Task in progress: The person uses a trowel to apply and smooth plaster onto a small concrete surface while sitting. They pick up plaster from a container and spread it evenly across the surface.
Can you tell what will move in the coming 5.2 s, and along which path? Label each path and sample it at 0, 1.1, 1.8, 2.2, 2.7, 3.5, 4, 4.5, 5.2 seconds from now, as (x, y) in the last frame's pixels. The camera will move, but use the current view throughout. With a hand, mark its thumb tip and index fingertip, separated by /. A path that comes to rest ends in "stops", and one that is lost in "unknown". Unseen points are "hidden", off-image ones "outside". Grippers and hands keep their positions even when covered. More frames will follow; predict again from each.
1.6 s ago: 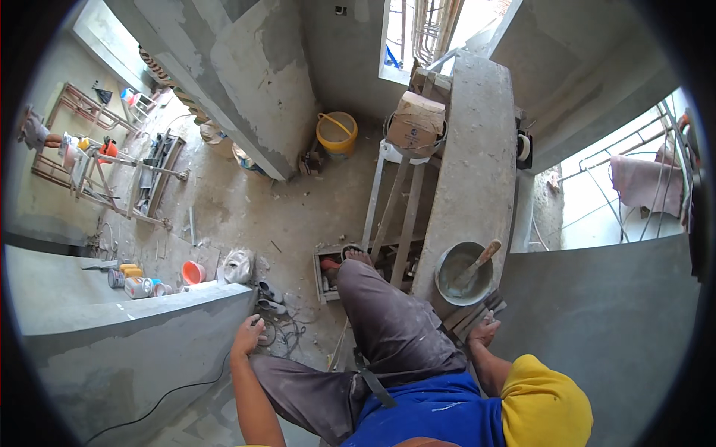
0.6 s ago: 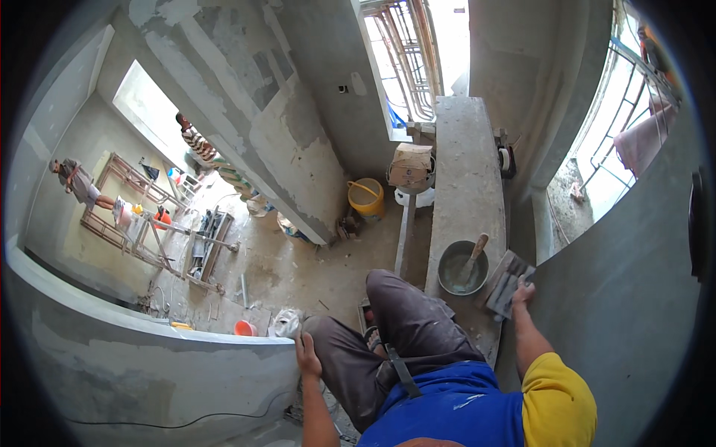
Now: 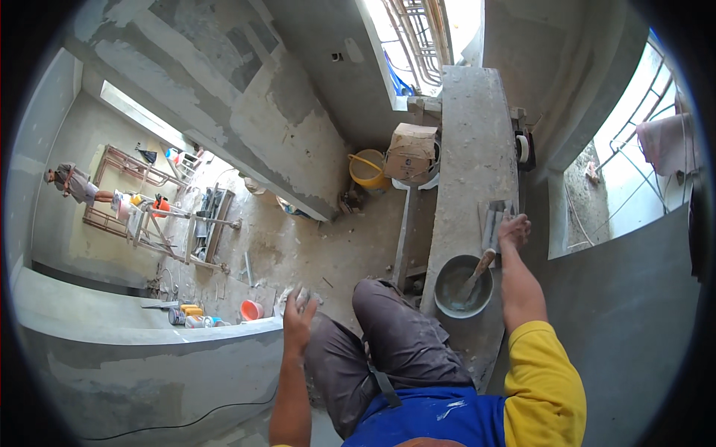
folded brown cardboard piece: (411, 152) (410, 148) (400, 152) (394, 134) (397, 140) (394, 147) (396, 146) (390, 143) (388, 146)
left hand: (315, 297)/(300, 282) (424, 154)/(432, 147) (417, 152)/(423, 147) (407, 141)/(410, 135) (416, 154)/(412, 156) (421, 160)/(419, 159) (423, 159)/(419, 159) (415, 158)/(410, 153) (415, 162)/(413, 156)

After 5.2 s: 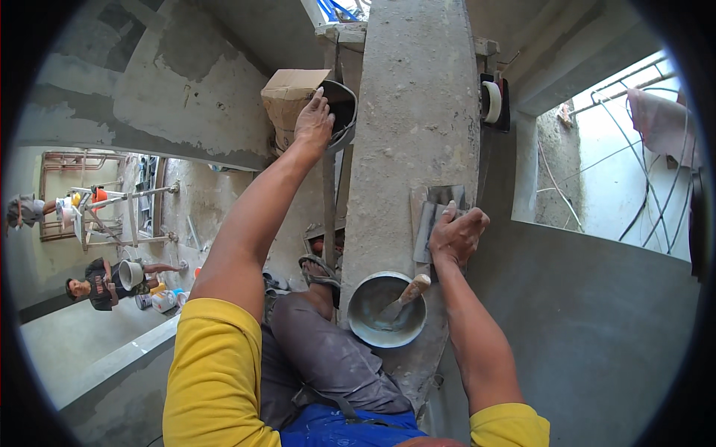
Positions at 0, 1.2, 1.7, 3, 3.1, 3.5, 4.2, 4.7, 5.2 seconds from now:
left hand: (328, 120)/(325, 110) (317, 122)/(313, 119) (321, 126)/(317, 125) stops

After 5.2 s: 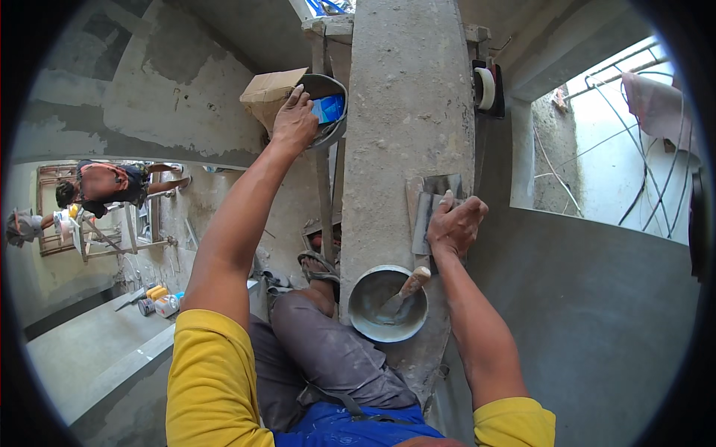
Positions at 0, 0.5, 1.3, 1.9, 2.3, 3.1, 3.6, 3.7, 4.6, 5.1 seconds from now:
folded brown cardboard piece: (268, 97) (269, 97) (271, 97) (268, 97) (269, 96) (284, 93) (297, 101) stops
left hand: (311, 120)/(308, 118) (309, 119)/(308, 118) (311, 119)/(308, 117) (312, 117)/(307, 117) (312, 113)/(313, 107) (322, 112)/(336, 98) (328, 131)/(321, 105) (325, 137)/(316, 109) (305, 194)/(286, 170) (289, 344)/(274, 324)
right hand: (449, 191)/(467, 201) (449, 192)/(467, 201) (449, 192)/(467, 201) (449, 192)/(467, 201) (449, 192)/(467, 201) (449, 192)/(467, 201) (449, 191)/(468, 200) (449, 190)/(467, 200) (451, 187)/(470, 195) (455, 181)/(475, 188)

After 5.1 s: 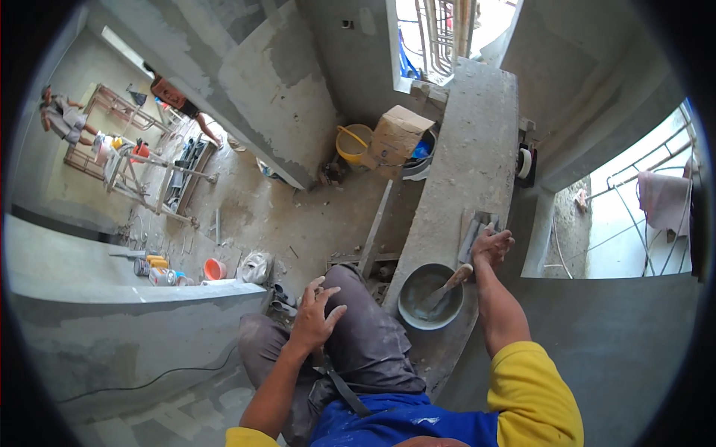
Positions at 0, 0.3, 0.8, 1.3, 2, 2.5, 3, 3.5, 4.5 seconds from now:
bunch of plastering trowel and flat metal scrapers: (478, 236) (479, 235) (479, 240) (479, 240) (479, 240) (479, 240) (479, 240) (479, 240) (491, 194)
left hand: (343, 304)/(335, 284) (308, 328)/(298, 306) (294, 348)/(285, 330) (282, 353)/(271, 338) unknown
right hand: (491, 223)/(503, 232) (494, 221)/(507, 231) (449, 200)/(458, 199) (393, 167)/(400, 173) (416, 169)/(415, 171) (413, 172)/(412, 170) (415, 184)/(417, 181) (479, 248)/(509, 249) (488, 220)/(500, 216)

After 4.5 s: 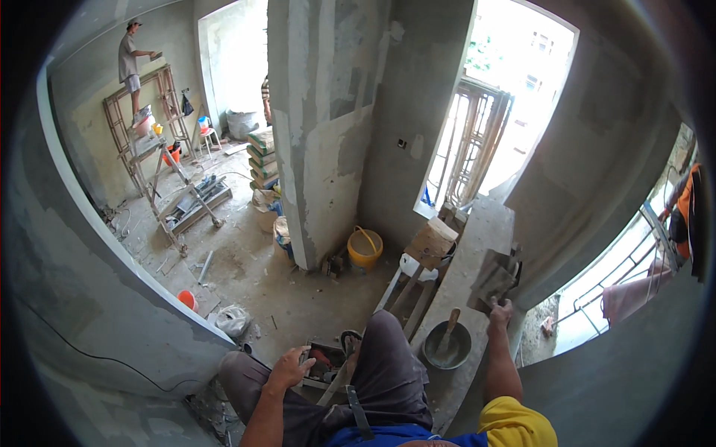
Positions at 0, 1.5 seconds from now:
bunch of plastering trowel and flat metal scrapers: (494, 280) (313, 343)
right hand: (491, 296)/(498, 296) (324, 341)/(329, 342)

